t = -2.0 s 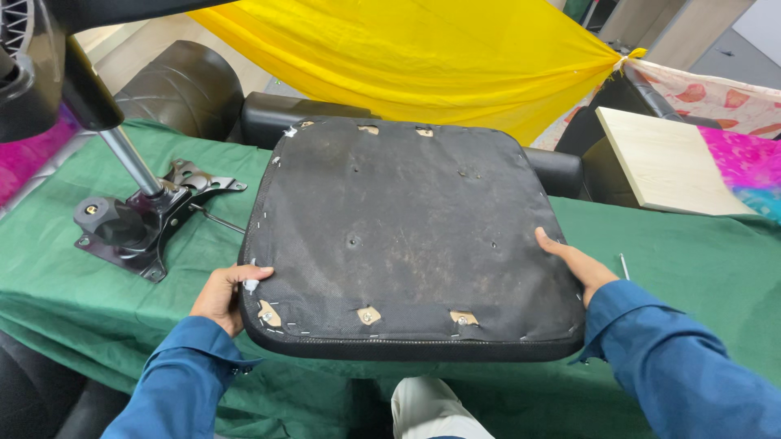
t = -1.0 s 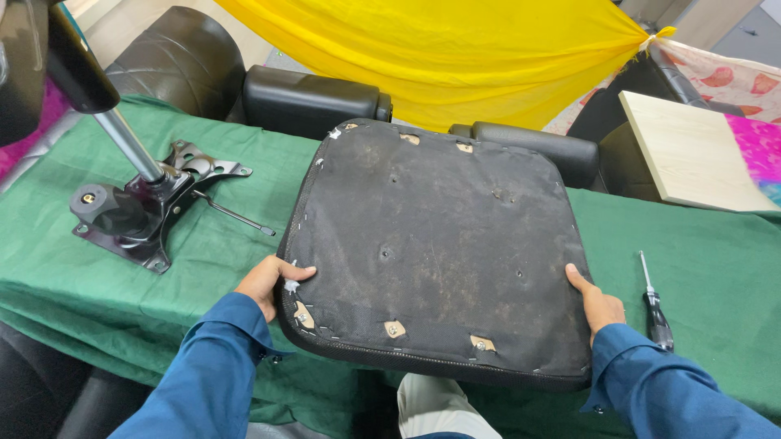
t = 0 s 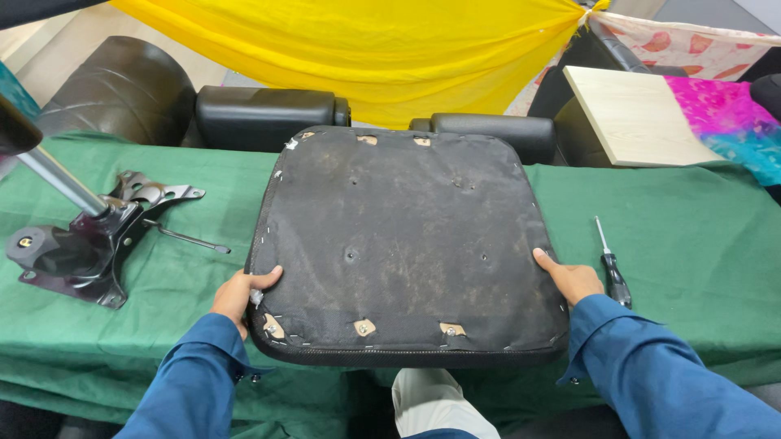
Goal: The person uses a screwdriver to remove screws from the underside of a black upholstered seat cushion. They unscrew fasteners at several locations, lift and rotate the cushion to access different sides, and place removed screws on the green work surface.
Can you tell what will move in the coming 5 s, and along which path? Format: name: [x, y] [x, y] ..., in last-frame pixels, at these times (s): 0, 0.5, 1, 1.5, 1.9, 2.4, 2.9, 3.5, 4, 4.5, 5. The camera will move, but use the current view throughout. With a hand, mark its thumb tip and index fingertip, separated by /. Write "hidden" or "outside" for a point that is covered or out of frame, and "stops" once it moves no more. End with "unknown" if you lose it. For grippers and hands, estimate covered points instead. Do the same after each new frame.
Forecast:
black-handled screwdriver: [610, 263] [610, 263] [636, 245] [657, 228] [563, 288] [527, 325] [521, 331] [525, 337] [518, 339] [505, 334] [499, 334]
left hand: [277, 271]/[275, 270] [273, 272]/[262, 276] [265, 270]/[228, 263] [390, 280]/[374, 240] [433, 346]/[437, 286] [436, 344]/[436, 287] [435, 343]/[437, 289] [435, 342]/[440, 301] [435, 342]/[439, 303] [434, 340]/[439, 310] [436, 332]/[438, 320]
right hand: [539, 254]/[560, 274] [600, 284]/[628, 274] [621, 260]/[637, 260] [596, 189]/[612, 177] [535, 231]/[549, 197] [507, 269]/[518, 229] [499, 277]/[506, 238] [486, 285]/[516, 243] [482, 291]/[509, 249] [486, 272]/[487, 247] [493, 280]/[491, 252]

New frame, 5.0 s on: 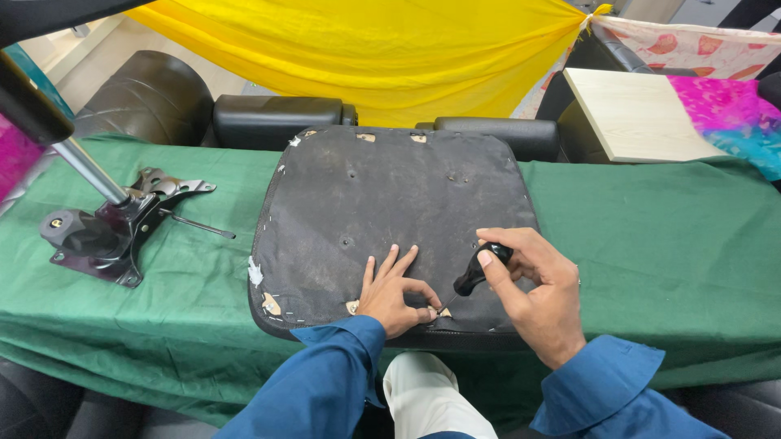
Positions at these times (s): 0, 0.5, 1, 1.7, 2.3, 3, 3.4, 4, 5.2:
right hand: [484, 258]/[482, 232] [493, 256]/[498, 226] [494, 255]/[497, 228] [488, 243]/[485, 224] [497, 235]/[486, 218] [510, 231]/[497, 220] [512, 234]/[496, 227] [515, 233]/[497, 219] [516, 236]/[498, 216]

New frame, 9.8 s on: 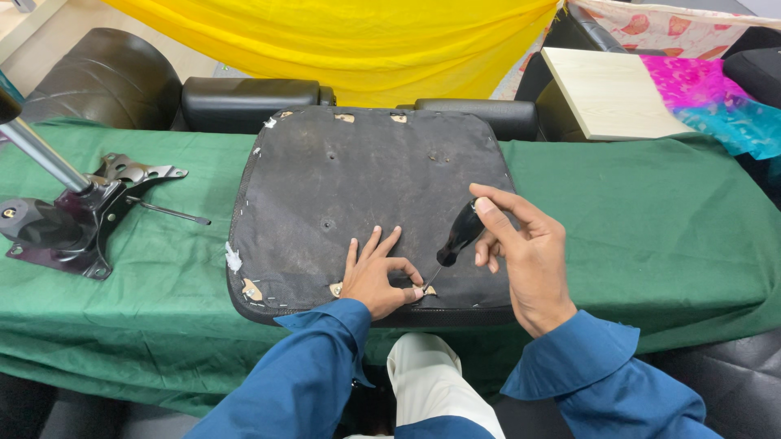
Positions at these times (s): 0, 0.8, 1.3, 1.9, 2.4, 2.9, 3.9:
right hand: [484, 207]/[471, 193] [499, 200]/[478, 189] [494, 200]/[477, 188] stops

